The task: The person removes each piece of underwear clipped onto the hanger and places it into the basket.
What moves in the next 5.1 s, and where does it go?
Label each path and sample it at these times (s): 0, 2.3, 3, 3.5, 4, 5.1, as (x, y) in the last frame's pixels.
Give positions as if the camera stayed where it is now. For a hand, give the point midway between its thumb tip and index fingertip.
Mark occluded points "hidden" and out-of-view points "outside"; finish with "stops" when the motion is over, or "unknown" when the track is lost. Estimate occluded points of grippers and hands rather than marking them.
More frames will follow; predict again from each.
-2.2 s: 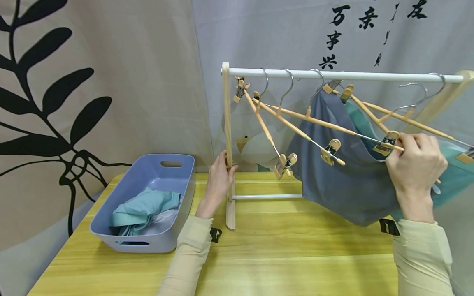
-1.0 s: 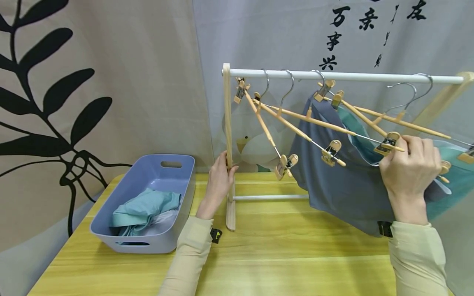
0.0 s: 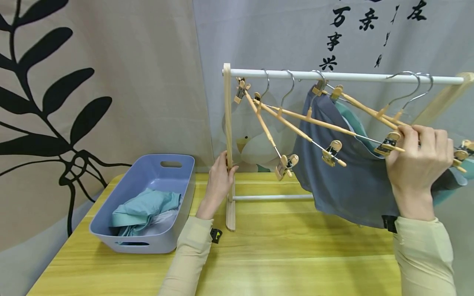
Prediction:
gray-blue underwear: (355, 179) (360, 172) (359, 180) (358, 186) (352, 191) (356, 204)
wooden clip hanger: (380, 117) (376, 99) (369, 111) (364, 118) (357, 128) (356, 140)
right hand: (400, 126) (400, 107) unknown

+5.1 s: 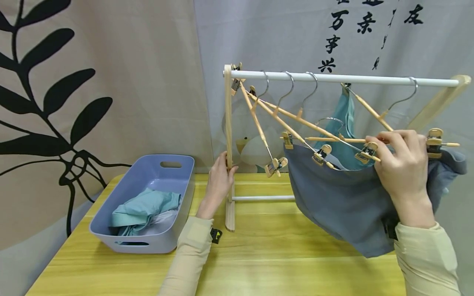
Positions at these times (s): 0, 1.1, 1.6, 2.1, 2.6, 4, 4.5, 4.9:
gray-blue underwear: (354, 204) (336, 206) (337, 211) (327, 221) (318, 221) (308, 230) (304, 230) (301, 233)
wooden clip hanger: (354, 141) (332, 149) (329, 155) (322, 169) (309, 178) (298, 190) stops
left hand: (229, 159) (228, 159) (229, 159) (227, 157) (260, 186) (241, 188) (239, 192) (236, 193)
right hand: (369, 137) (361, 149) (355, 156) (328, 165) (318, 173) (315, 189) (318, 190) (319, 191)

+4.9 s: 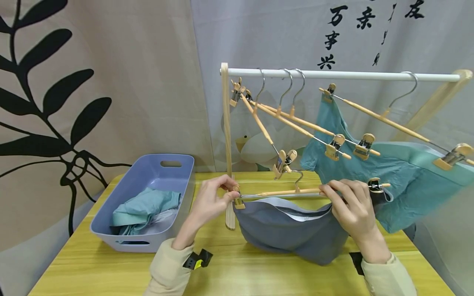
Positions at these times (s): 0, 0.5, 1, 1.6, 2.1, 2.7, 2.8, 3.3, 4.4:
gray-blue underwear: (299, 231) (298, 233) (296, 234) (295, 235) (313, 248) (309, 251) (308, 251) (308, 253) (312, 246)
wooden clip hanger: (298, 191) (297, 191) (296, 192) (295, 192) (295, 193) (288, 191) (284, 192) (281, 195) (273, 193)
left hand: (235, 192) (233, 193) (232, 192) (231, 192) (231, 194) (251, 185) (261, 191) (262, 195) (254, 194)
right hand: (317, 189) (316, 190) (316, 190) (315, 190) (316, 190) (308, 189) (304, 190) (299, 192) (329, 183)

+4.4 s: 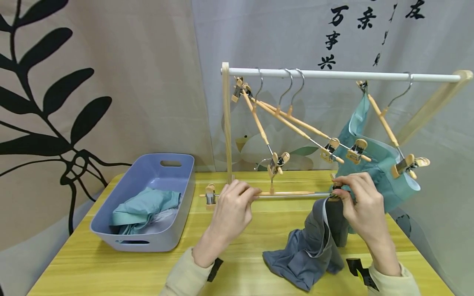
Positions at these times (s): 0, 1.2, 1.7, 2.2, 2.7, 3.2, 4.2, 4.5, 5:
gray-blue underwear: (311, 247) (304, 253) (304, 253) (315, 251) (317, 246) (285, 245) (153, 193) (153, 199) (159, 209)
wooden clip hanger: (273, 193) (272, 194) (279, 195) (291, 189) (293, 189) (300, 187) (308, 186) (316, 183) (326, 178)
left hand: (254, 194) (254, 194) (265, 194) (312, 262) (304, 249) (277, 235) (137, 175) (138, 184) (156, 185)
right hand: (329, 183) (309, 184) (297, 195) (307, 191) (309, 191) (316, 189) (323, 189) (331, 187) (343, 184)

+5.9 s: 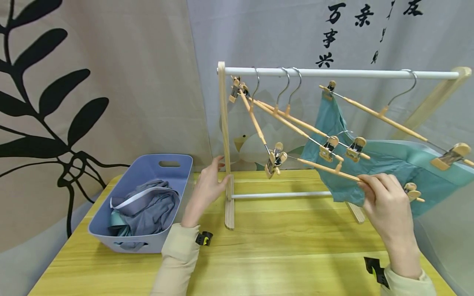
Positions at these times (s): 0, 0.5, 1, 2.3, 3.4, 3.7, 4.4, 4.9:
wooden clip hanger: (337, 172) (346, 164) (359, 147) (348, 109) (312, 119) (308, 116) stops
right hand: (355, 179) (365, 170) (382, 154) (372, 111) (330, 117) (343, 115) (399, 106) (395, 118)

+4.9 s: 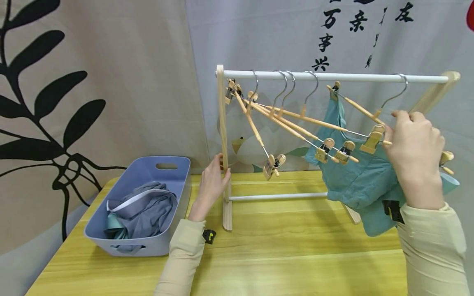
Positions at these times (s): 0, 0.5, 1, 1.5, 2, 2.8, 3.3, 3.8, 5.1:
teal underwear: (372, 179) (368, 181) (365, 177) (361, 180) (353, 185) (341, 189) (336, 193) (327, 201) (303, 222)
wooden clip hanger: (376, 118) (377, 119) (384, 112) (380, 116) (369, 124) (355, 133) (346, 141) (334, 148) (301, 174)
right hand: (389, 120) (385, 126) (391, 119) (388, 123) (381, 133) (368, 145) (358, 155) (341, 162) (307, 178)

